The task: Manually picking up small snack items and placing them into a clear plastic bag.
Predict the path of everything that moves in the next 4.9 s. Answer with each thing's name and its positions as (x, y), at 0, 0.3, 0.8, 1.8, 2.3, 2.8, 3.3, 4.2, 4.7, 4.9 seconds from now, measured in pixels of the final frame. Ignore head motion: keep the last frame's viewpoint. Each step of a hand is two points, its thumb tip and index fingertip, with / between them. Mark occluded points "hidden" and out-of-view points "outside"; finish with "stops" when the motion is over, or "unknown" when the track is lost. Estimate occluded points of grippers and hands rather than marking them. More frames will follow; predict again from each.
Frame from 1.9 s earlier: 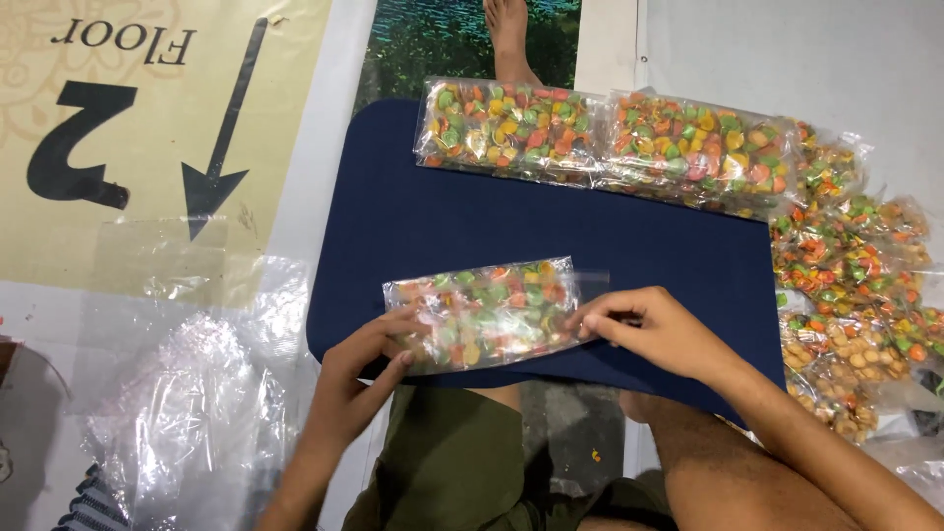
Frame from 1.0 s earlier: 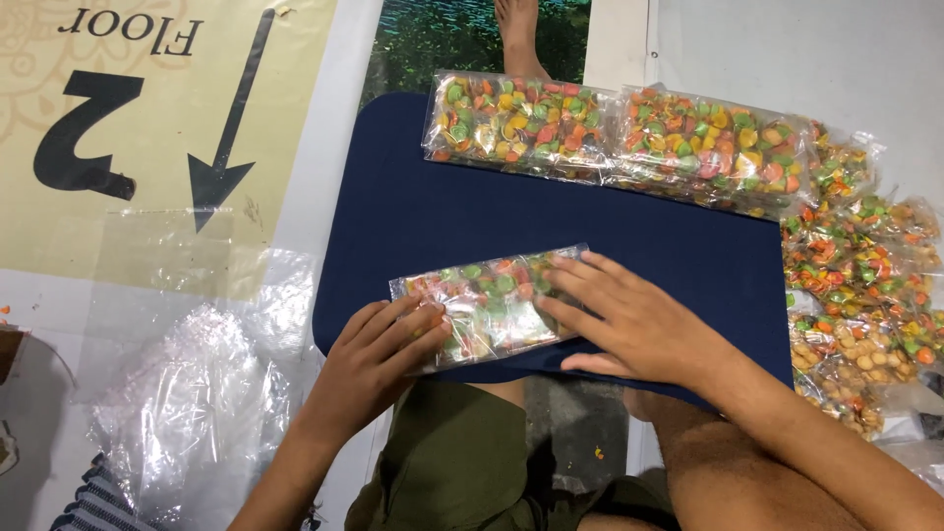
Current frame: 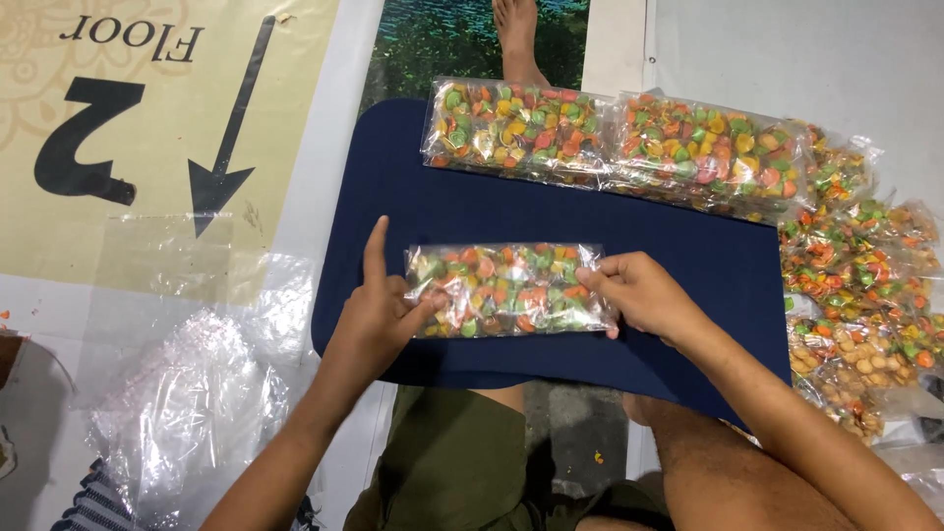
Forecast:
left hand: (441, 304)/(387, 220) (476, 301)/(476, 260) (499, 295)/(506, 245) stops
right hand: (587, 276)/(585, 295) (577, 269)/(595, 265) (515, 311)/(512, 249) (514, 313)/(516, 248) (513, 310)/(516, 247) stops

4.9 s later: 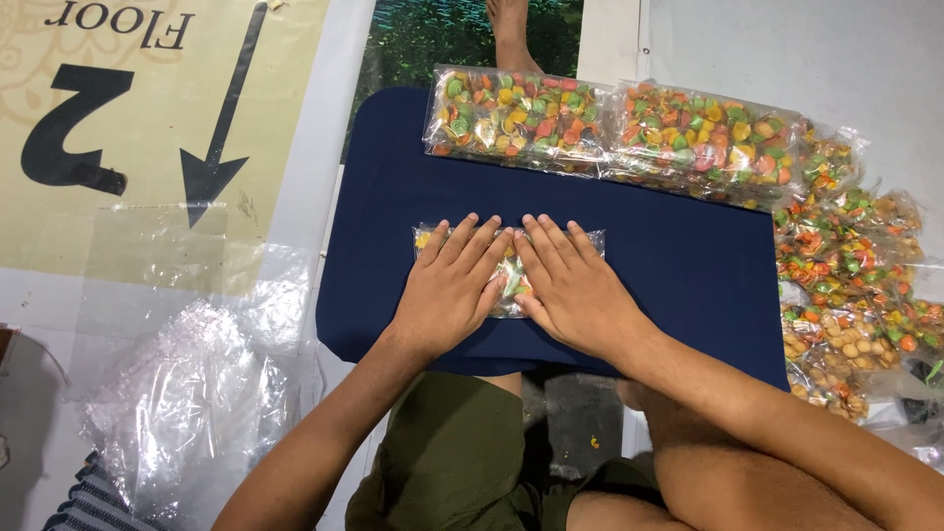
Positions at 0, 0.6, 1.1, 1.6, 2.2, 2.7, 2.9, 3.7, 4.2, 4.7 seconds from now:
clear pack of colorful snacks: (509, 271) (510, 275) (508, 276) (509, 278) (507, 278) (516, 286) (511, 303) (492, 327) (501, 306) (510, 283)
left hand: (502, 279)/(508, 230) (504, 280)/(510, 233) (502, 280)/(511, 232) (499, 283)/(510, 236) (502, 281)/(510, 232) (467, 287)/(457, 237) (459, 307)/(447, 251) (432, 341)/(378, 269) (438, 303)/(377, 218) (427, 282)/(377, 205)
right hand: (518, 296)/(518, 233) (521, 300)/(521, 237) (521, 299)/(520, 236) (525, 280)/(526, 223) (524, 279)/(526, 224) (552, 278)/(551, 230) (579, 284)/(580, 254) (565, 303)/(573, 290) (580, 279)/(587, 260) (593, 254)/(590, 253)

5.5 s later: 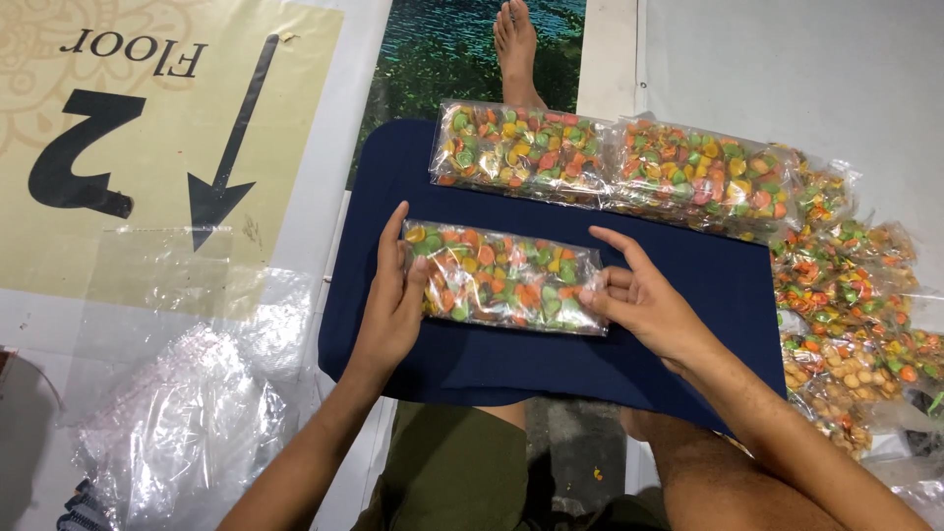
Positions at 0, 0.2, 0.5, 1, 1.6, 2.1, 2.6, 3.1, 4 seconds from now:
clear pack of colorful snacks: (504, 277) (508, 236) (523, 137) (529, 142) (536, 149) (535, 148) (537, 154) (539, 157) (549, 152)
left hand: (420, 265)/(406, 207) (426, 219)/(412, 158) (451, 121)/(437, 68) (454, 129)/(452, 79) (520, 139)/(516, 103) (515, 140)/(514, 103) (516, 149)/(521, 100) (544, 173)/(544, 121) (551, 416)/(572, 404)
right hand: (584, 297)/(591, 231) (589, 257)/(588, 216) (612, 158)/(603, 137) (610, 147)/(610, 133) (542, 175)/(567, 120) (538, 175)/(563, 120) (543, 192)/(559, 129) (557, 315)/(538, 290) (852, 511)/(853, 502)

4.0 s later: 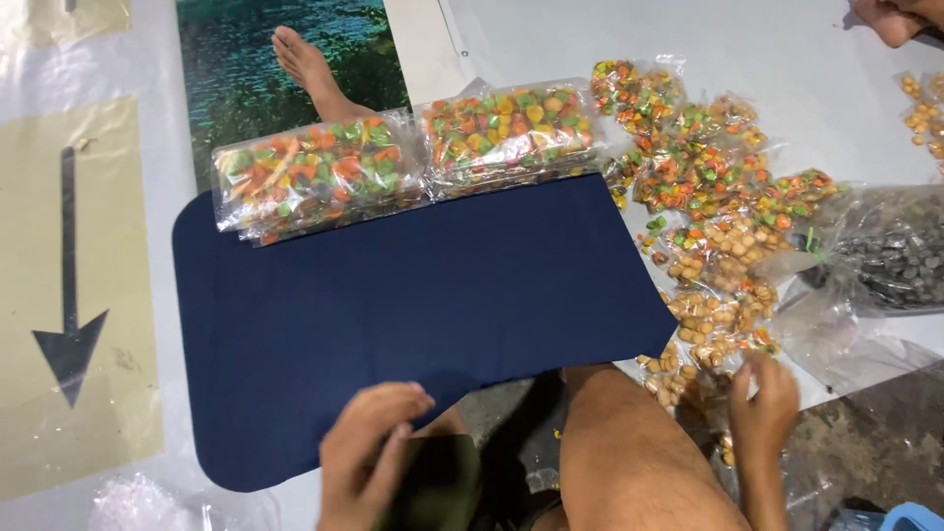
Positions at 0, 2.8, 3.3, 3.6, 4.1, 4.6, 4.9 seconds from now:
empty clear plastic bag: hidden hidden (249, 275) (376, 319) (378, 317) (411, 340) (442, 346)
right hand: (746, 368)/(746, 360) (730, 303)/(715, 271) (415, 306)/(412, 189) (461, 254)/(471, 183) (499, 241)/(493, 248) (478, 253)/(461, 224) (410, 337)/(380, 302)

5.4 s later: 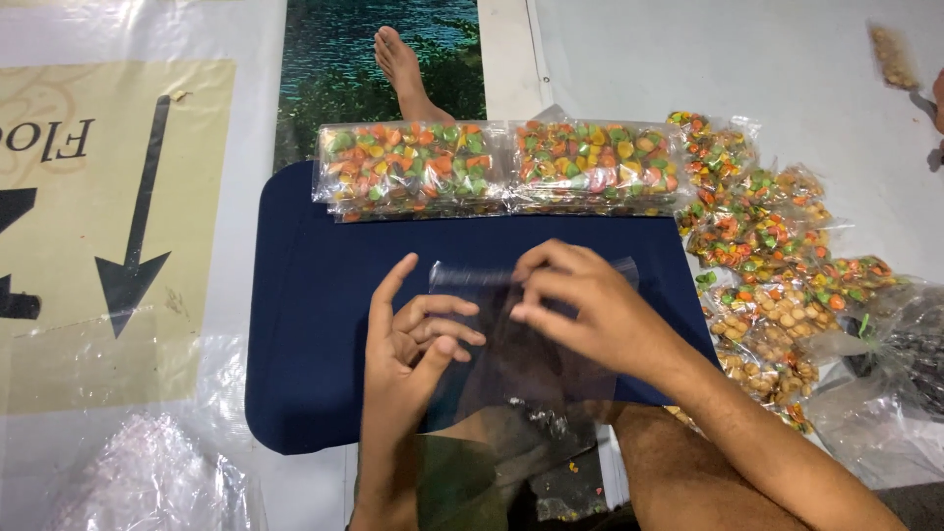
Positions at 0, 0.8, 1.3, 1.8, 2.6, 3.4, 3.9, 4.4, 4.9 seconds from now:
empty clear plastic bag: (524, 361) (513, 312) (547, 302) (502, 291) (516, 307) (537, 312) (524, 296) stops
small packet of tan biscuits: hidden hidden hidden hidden (830, 395) (864, 394) (721, 380) (673, 380) (654, 365)
left hand: (456, 339)/(411, 262) (420, 258)/(426, 217) (613, 373)/(617, 303) (470, 292)/(453, 248) (670, 365)/(650, 317) (682, 361)/(679, 326) (725, 407)/(705, 333) (637, 366)/(636, 357) (624, 345)/(622, 333)
right hand: (523, 314)/(540, 316) (653, 267)/(651, 284) (671, 280)/(658, 299) (678, 287)/(661, 301) (851, 384)/(858, 385) (893, 405)/(894, 402) (738, 368)/(738, 364) (695, 363)/(694, 341) (680, 344)/(680, 343)

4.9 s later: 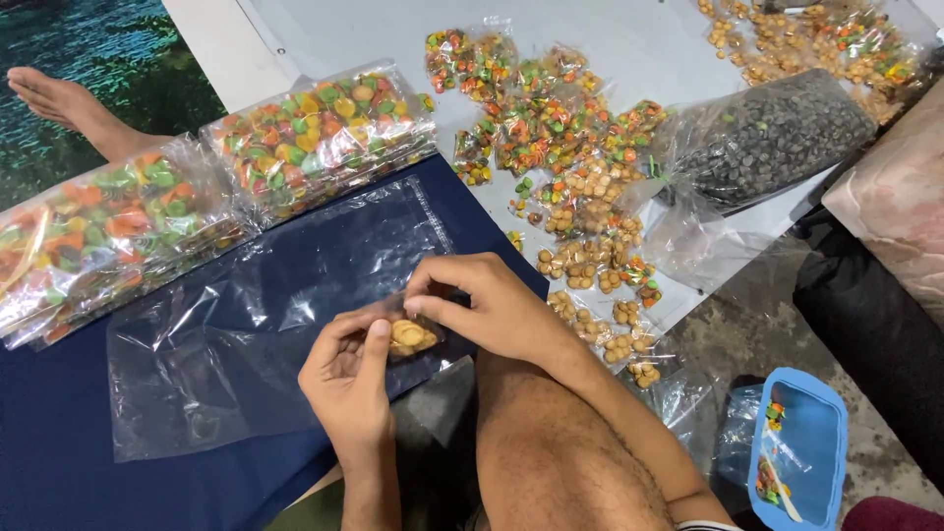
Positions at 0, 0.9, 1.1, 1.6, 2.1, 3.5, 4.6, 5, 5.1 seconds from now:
small packet of tan biscuits: (410, 335) (396, 333) (393, 331) (388, 332) (388, 346) (379, 342) (357, 334) (356, 329) (359, 325)
left hand: (382, 327)/(375, 317) (398, 345)/(376, 303) (394, 344)/(372, 301) (374, 337)/(336, 299) (372, 340)/(374, 329) (392, 345)/(363, 304) (372, 337)/(352, 314) (358, 329)/(340, 323) (361, 330)/(341, 325)
right hand: (414, 306)/(414, 304) (405, 294)/(387, 242) (406, 295)/(385, 240) (393, 311)/(394, 313) (382, 333)/(386, 343) (402, 313)/(389, 323) (374, 340)/(387, 336) (375, 348)/(368, 327) (378, 334)/(368, 317)

